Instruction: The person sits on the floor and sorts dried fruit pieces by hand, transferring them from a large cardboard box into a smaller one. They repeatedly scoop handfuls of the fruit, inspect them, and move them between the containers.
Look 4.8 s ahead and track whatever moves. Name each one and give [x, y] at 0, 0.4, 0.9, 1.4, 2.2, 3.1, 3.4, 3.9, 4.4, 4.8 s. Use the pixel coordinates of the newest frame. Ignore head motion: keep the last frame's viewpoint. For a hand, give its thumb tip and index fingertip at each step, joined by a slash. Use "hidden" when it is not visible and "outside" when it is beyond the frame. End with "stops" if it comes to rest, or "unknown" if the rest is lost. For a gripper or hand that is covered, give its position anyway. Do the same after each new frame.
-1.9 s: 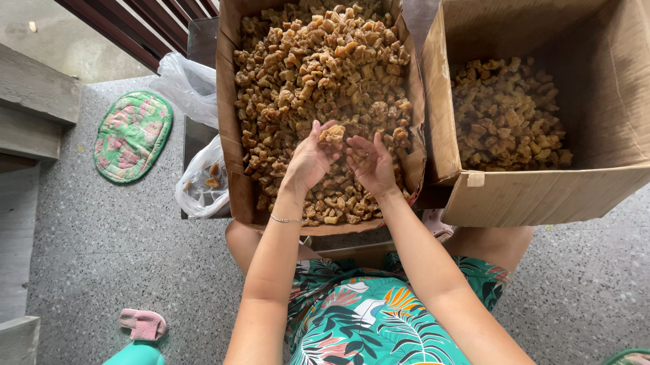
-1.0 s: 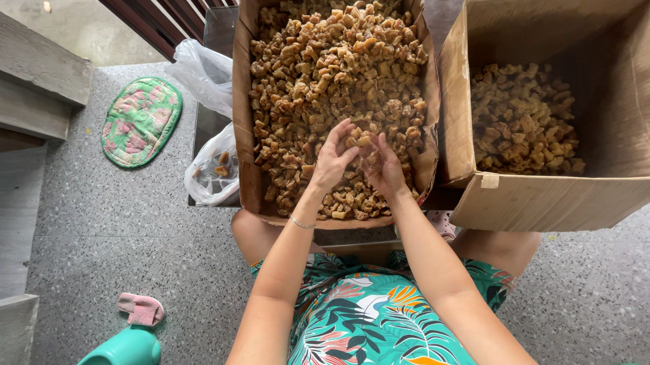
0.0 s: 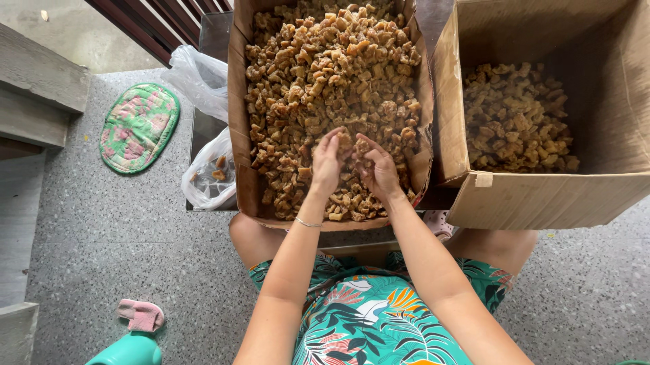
handful of dried fruit pieces: [352, 145] [358, 152] [365, 163] [374, 169] hidden hidden hidden hidden hidden hidden
handful of dried fruit pieces: hidden hidden hidden hidden [358, 137] [367, 145] [359, 141] [362, 147] [380, 156] [366, 146]
left hand: [333, 136]/[342, 128] [356, 151]/[355, 133] [361, 154]/[357, 145] [363, 149]/[367, 139] [353, 143]/[352, 130] [347, 138]/[352, 138] [340, 132]/[353, 133] [351, 139]/[360, 137] [370, 162]/[370, 146] [359, 149]/[359, 132]
right hand: [365, 152]/[358, 133] [363, 147]/[354, 144] [368, 145]/[360, 151] [381, 138]/[362, 141] [430, 118]/[425, 111] [381, 140]/[372, 140] [382, 142]/[372, 140] [372, 144]/[368, 147] [391, 138]/[377, 133] [381, 141]/[370, 140]

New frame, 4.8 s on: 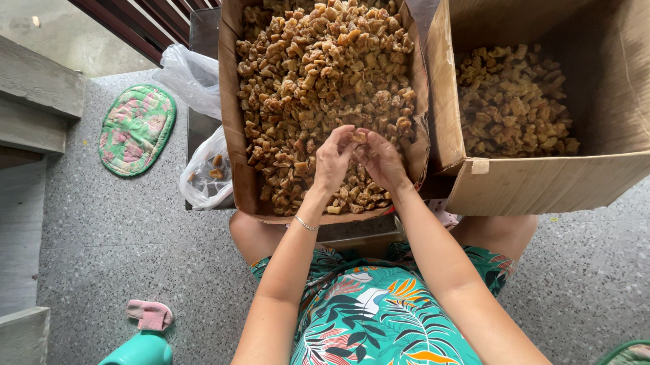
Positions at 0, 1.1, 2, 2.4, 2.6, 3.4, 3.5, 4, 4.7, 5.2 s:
left hand: [353, 144]/[352, 127] [354, 138]/[354, 133] [339, 135]/[340, 125] [350, 136]/[354, 132] [347, 135]/[356, 134] [362, 143]/[357, 134] [360, 143]/[358, 134] [354, 148]/[357, 126] [352, 144]/[345, 123] [340, 136]/[337, 127]

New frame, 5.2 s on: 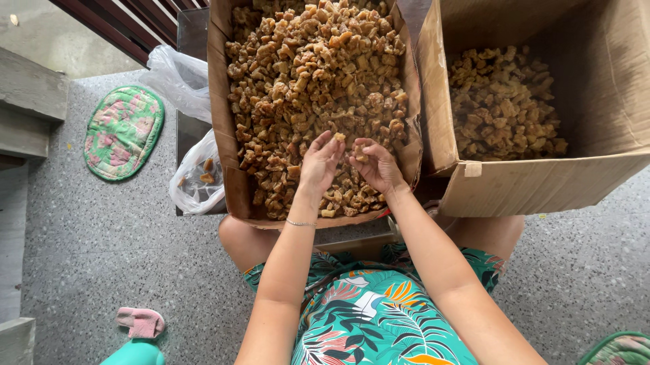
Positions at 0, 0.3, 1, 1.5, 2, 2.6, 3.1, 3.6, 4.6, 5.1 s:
handful of dried fruit pieces: hidden hidden hidden [314, 162] [347, 141] [344, 141] [353, 147] [357, 140] [357, 151] [364, 151]
left hand: [334, 139]/[331, 130] [340, 159]/[333, 125] [319, 179]/[298, 147] [319, 167]/[304, 142] [324, 122]/[336, 118] [332, 143]/[332, 120] [348, 135]/[348, 128] [347, 144]/[343, 136] [348, 140]/[356, 140] [341, 122]/[355, 117]
right hand: [366, 145]/[358, 139] [371, 137]/[360, 139] [429, 86]/[433, 71] [361, 135]/[356, 131] [377, 128]/[350, 131] [382, 127]/[356, 127] [366, 136]/[350, 136] [368, 132]/[360, 129] [371, 132]/[351, 148] [388, 129]/[356, 128]

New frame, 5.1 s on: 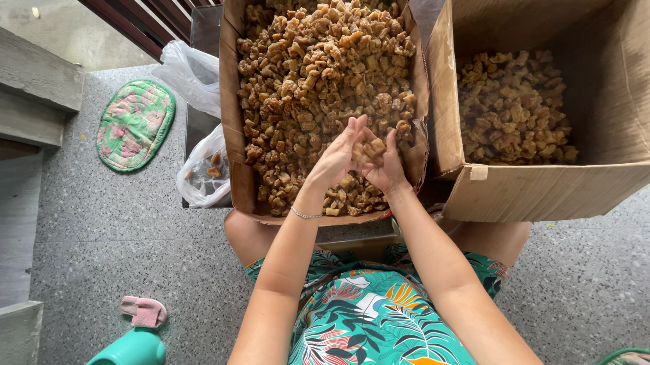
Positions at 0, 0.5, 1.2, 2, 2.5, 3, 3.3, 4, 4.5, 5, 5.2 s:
handful of dried fruit pieces: hidden hidden hidden [359, 141] [367, 146] [383, 145] [379, 146] [366, 151] [354, 149] stops
left hand: [348, 121]/[363, 116] [324, 139]/[312, 126] [359, 165]/[335, 138] [341, 156]/[362, 122] [352, 155]/[379, 119] [340, 164]/[337, 143] [341, 157]/[335, 140] [333, 129]/[339, 129] [333, 130]/[340, 135] [355, 145]/[346, 132] [343, 133]/[345, 131]
right hand: [395, 129]/[364, 128] [405, 121]/[377, 118] [465, 95]/[467, 88] [385, 125]/[359, 124] [390, 125]/[357, 125] [401, 122]/[382, 131] [388, 125]/[373, 123] [382, 125]/[358, 128] [367, 133]/[356, 135] [361, 138]/[356, 139] [362, 135]/[353, 135]

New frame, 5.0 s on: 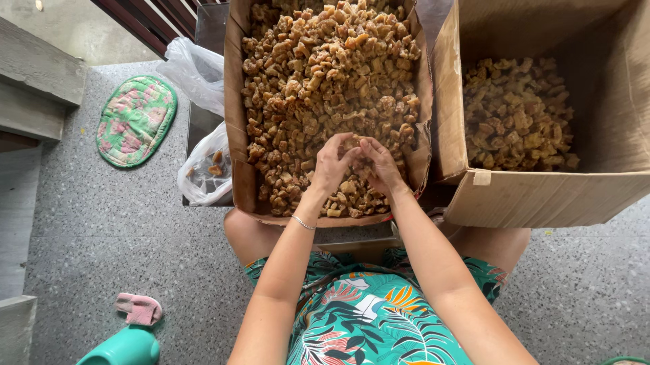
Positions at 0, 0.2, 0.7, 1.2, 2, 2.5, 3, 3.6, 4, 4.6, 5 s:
handful of dried fruit pieces: [357, 154] [358, 155] [366, 161] [362, 155] [358, 160] [361, 157] [365, 153] [375, 152] [442, 120] hidden hidden
left hand: [360, 148]/[351, 134] [348, 136]/[350, 133] [364, 145]/[360, 135] [347, 129]/[352, 127] [346, 133]/[350, 131] [331, 131]/[344, 134] [352, 137]/[354, 126] [334, 139]/[338, 126] [378, 136]/[372, 103] [364, 176]/[354, 153] [337, 168]/[347, 143]
right hand: [366, 141]/[361, 142] [367, 138]/[357, 138] [374, 140]/[366, 140] [379, 138]/[365, 136] [359, 149]/[355, 143] [374, 146]/[365, 139] [378, 136]/[368, 134] [390, 132]/[378, 129] [472, 89]/[450, 93] [434, 99]/[435, 90] [379, 136]/[369, 133]

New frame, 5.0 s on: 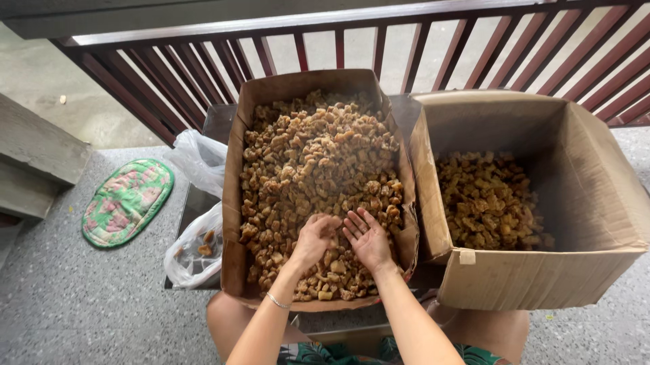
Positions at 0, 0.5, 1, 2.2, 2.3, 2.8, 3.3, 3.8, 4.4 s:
handful of dried fruit pieces: [330, 227] [357, 231] [361, 227] [358, 227] [356, 228] [347, 232] [350, 229] [357, 230] [363, 227]
left hand: [332, 242]/[341, 220] [328, 222]/[333, 204] [337, 244]/[331, 230] [355, 233]/[354, 215] [349, 232]/[348, 210] [344, 221]/[343, 215] [330, 213]/[336, 210] [342, 223]/[339, 216] [349, 218]/[350, 209]
right hand: [370, 214]/[361, 211] [383, 213]/[354, 210] [389, 209]/[359, 202] [373, 211]/[362, 213] [369, 215]/[361, 213] [351, 223]/[344, 221] [362, 217]/[351, 215] [370, 216]/[358, 212] [377, 216]/[358, 204]

